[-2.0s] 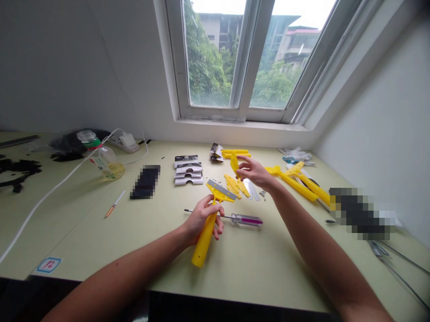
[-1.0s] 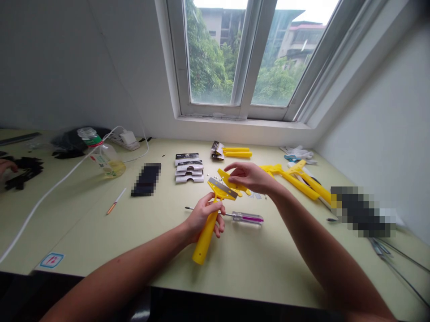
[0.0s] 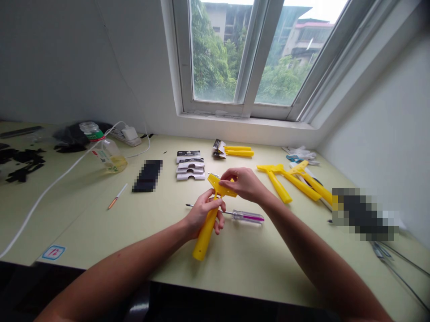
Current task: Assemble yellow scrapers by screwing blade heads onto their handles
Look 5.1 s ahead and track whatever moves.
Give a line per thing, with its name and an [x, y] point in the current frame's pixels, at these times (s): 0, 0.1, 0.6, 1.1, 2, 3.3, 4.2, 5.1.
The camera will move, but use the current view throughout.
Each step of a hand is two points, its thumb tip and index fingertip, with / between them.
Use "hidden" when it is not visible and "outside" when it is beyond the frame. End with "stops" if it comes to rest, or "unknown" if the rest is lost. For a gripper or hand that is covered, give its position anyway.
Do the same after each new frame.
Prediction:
yellow scraper handle with blade: [210, 217] [209, 218] [206, 225] [205, 223] [200, 213] [203, 226] [218, 196] [208, 191]
yellow blade cover plate: [221, 186] [221, 186] [220, 193] [221, 193] [206, 182] [218, 194] [227, 192] [218, 181]
left hand: [224, 200]/[223, 197] [224, 199]/[223, 196] [222, 192]/[222, 197] [223, 192]/[221, 197] [212, 181]/[208, 191] [225, 195]/[219, 207] [217, 202]/[228, 195] [213, 192]/[220, 179]
right hand: [221, 182]/[221, 183] [221, 183]/[222, 183] [218, 189]/[222, 192] [222, 187]/[223, 192] [224, 180]/[224, 182] [217, 188]/[215, 180] [222, 182]/[222, 182] [273, 192]/[268, 191]

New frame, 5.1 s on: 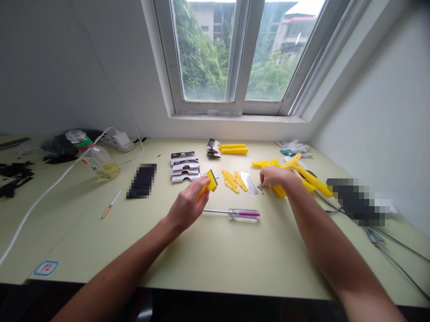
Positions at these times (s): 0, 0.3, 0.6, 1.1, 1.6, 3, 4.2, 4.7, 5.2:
yellow scraper handle with blade: [202, 192] [195, 200] [192, 206] [191, 208] [192, 209] [192, 212] [192, 212] [183, 202] [187, 206]
yellow blade cover plate: [211, 182] [208, 179] [202, 174] [202, 175] [204, 176] [204, 180] [205, 180] [190, 171] [196, 175]
screwdriver with clear purple handle: [232, 213] [232, 213] [232, 213] [232, 213] [232, 213] [232, 213] [232, 213] [232, 211] [275, 158]
left hand: [207, 193]/[213, 179] [208, 190]/[210, 185] [203, 181]/[204, 179] [201, 180]/[204, 178] [202, 182]/[205, 179] [205, 184]/[207, 182] [207, 188]/[204, 182] [194, 178]/[190, 173] [199, 182]/[194, 176]
right hand: [268, 188]/[264, 187] [265, 188]/[265, 189] [265, 190]/[263, 188] [246, 180]/[244, 184] [229, 183]/[230, 182] [215, 183]/[217, 185] [220, 174]/[223, 173] [243, 219]/[242, 213] [281, 146]/[294, 148]

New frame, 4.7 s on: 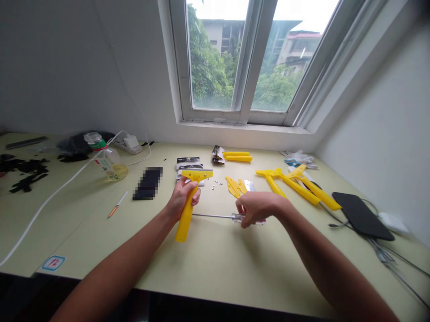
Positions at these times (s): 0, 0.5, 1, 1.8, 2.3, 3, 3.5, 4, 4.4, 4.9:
yellow scraper handle with blade: [188, 205] [192, 209] stops
screwdriver with clear purple handle: [236, 217] [280, 167] [268, 168] [240, 181] [247, 172] [244, 168] [244, 169] [248, 168] [246, 169] [244, 169]
right hand: [246, 226]/[245, 220] [287, 156]/[299, 159] [277, 158]/[288, 161] [249, 187]/[254, 179] [259, 170]/[260, 157] [257, 169]/[256, 147] [258, 167]/[259, 150] [263, 160]/[265, 150] [266, 161]/[269, 153] [258, 166]/[259, 147]

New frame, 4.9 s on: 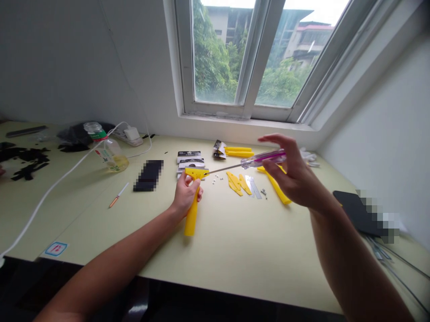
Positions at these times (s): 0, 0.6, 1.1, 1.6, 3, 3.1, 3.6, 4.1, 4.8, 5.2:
yellow scraper handle with blade: [193, 203] [193, 203] [194, 203] [193, 203] [192, 201] [192, 200] [190, 195] [201, 201] [200, 205] [200, 208]
yellow blade cover plate: [197, 174] [197, 173] [197, 174] [196, 174] [193, 172] [193, 171] [187, 167] [204, 173] [206, 177] [207, 177]
screwdriver with clear purple handle: [247, 163] [250, 164] [249, 163] [248, 164] [244, 163] [243, 163] [231, 194] [224, 206] stops
left hand: [204, 180]/[198, 173] [203, 179]/[197, 173] [203, 180]/[197, 175] [202, 180]/[196, 175] [201, 178]/[194, 175] [201, 178]/[194, 175] [187, 172]/[185, 167] [205, 179]/[196, 179] [209, 182]/[201, 178] [211, 183]/[203, 177]
right hand: [262, 161]/[263, 141] [264, 157]/[265, 148] [261, 158]/[263, 148] [261, 159]/[262, 152] [255, 160]/[258, 152] [255, 159]/[256, 154] [245, 195]/[238, 190] [259, 181]/[256, 182] [215, 182]/[214, 182] [223, 172]/[223, 174]

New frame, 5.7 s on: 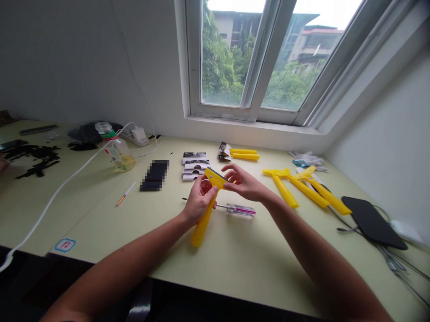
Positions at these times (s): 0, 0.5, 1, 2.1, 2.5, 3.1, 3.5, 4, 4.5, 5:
yellow scraper handle with blade: [207, 207] [208, 201] [212, 193] [208, 204] [206, 200] [212, 205] [211, 208] stops
yellow blade cover plate: [216, 179] [218, 177] [224, 181] [221, 174] [220, 173] [230, 179] stops
left hand: [219, 187]/[213, 178] [221, 191]/[212, 172] [220, 196]/[231, 187] [218, 186]/[217, 172] [216, 183]/[214, 169] [219, 188]/[223, 177] stops
right hand: [223, 185]/[222, 175] [223, 184]/[220, 182] [271, 188]/[266, 188] [273, 196]/[272, 197] [277, 197]/[272, 197] [254, 177]/[250, 179] [235, 184]/[231, 186] stops

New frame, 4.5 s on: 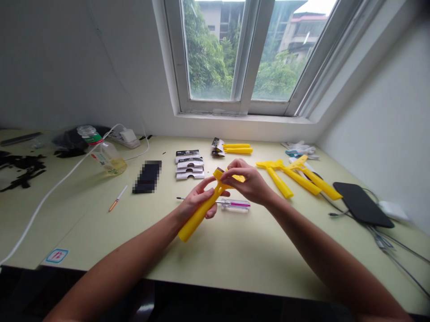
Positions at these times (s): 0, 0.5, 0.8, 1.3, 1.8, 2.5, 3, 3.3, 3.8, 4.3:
yellow scraper handle with blade: [204, 207] [203, 206] [203, 206] [203, 210] [205, 212] [192, 190] [195, 197] stops
yellow blade cover plate: [221, 177] [221, 177] [224, 178] [223, 184] [222, 183] [200, 164] [203, 169] stops
screwdriver with clear purple handle: [224, 203] [224, 203] [224, 203] [224, 203] [224, 203] [236, 196] [266, 152] [258, 154] [254, 156] [249, 165]
left hand: [213, 189]/[219, 175] [212, 188]/[218, 173] [214, 189]/[220, 176] [220, 199]/[223, 184] [222, 196]/[223, 183] [201, 174]/[196, 165] [205, 177]/[198, 171] stops
right hand: [223, 180]/[221, 182] [224, 178]/[223, 179] [223, 178]/[225, 171] [221, 185]/[221, 183] [220, 183]/[217, 182] [248, 200]/[249, 196] [286, 141]/[291, 142] [276, 144]/[280, 145] [272, 154]/[276, 145] [274, 176]/[262, 164]

